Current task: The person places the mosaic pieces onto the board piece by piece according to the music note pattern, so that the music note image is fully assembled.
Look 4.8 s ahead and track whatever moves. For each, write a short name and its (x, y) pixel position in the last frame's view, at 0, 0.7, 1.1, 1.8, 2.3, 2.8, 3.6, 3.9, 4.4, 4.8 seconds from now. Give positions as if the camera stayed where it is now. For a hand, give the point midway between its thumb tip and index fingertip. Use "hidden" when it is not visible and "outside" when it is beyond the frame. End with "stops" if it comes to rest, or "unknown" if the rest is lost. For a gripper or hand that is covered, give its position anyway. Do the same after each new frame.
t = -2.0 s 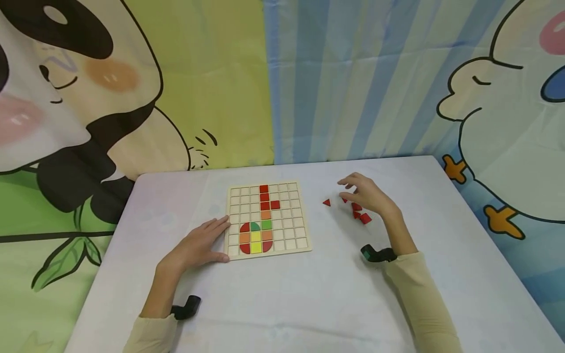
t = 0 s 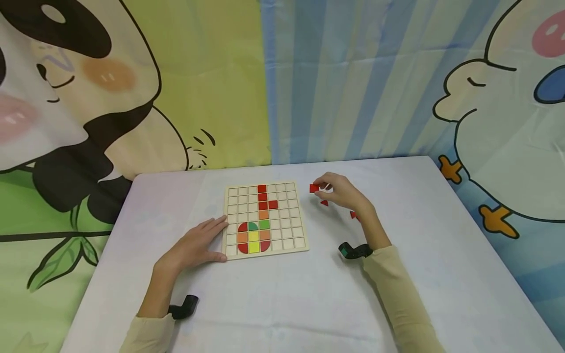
red square tile: (314, 188) (272, 196) stops
red triangle tile: (325, 203) (325, 203) (325, 203) (325, 203) (325, 203) (325, 203) (320, 194) (317, 190) (314, 186) (312, 183)
right hand: (313, 191) (268, 196) (268, 196) (304, 191) (322, 204) (322, 206) (317, 195) (315, 190) (311, 186) (309, 183)

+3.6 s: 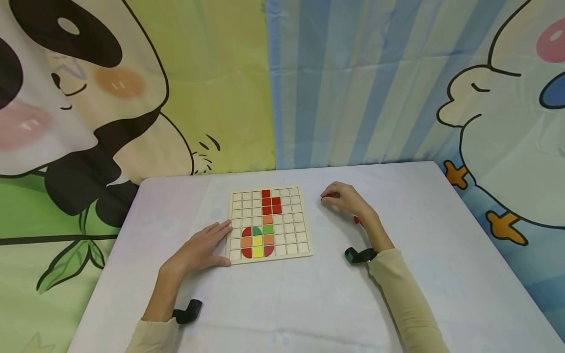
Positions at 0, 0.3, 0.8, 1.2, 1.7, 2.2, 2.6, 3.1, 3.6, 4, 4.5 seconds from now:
red triangle tile: (323, 198) (320, 194) (318, 190) (315, 188) (297, 184) (277, 191) stops
right hand: (321, 199) (318, 195) (315, 190) (313, 188) (295, 183) (273, 190) (270, 192) (268, 192) (269, 193) (270, 193) (304, 175)

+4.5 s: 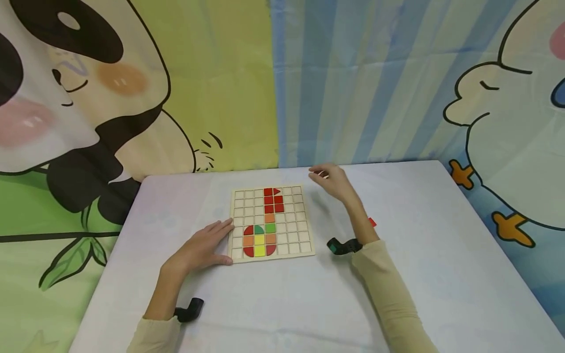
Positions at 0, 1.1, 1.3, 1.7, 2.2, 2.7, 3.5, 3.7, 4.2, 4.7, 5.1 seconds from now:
red triangle tile: (350, 203) (350, 203) (350, 203) (349, 203) (352, 202) (347, 199) (313, 191) (299, 191) (288, 198) stops
right hand: (307, 174) (347, 204) (346, 205) (347, 206) (349, 204) (344, 199) (310, 191) (297, 190) (286, 197) stops

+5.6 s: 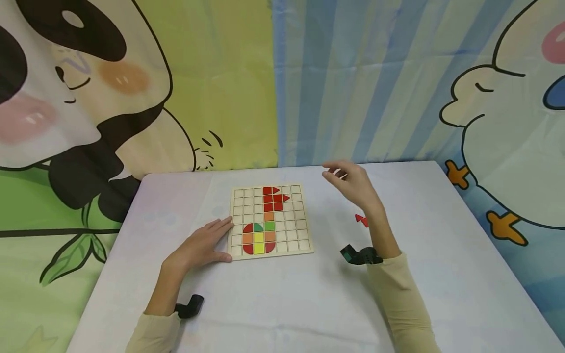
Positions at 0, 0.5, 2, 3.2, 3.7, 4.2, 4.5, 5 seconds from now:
red square tile: (365, 222) (365, 222) (333, 186) (288, 205) stops
right hand: (321, 173) (366, 216) (330, 190) (284, 207) (283, 206) (321, 196) (353, 213) (355, 219)

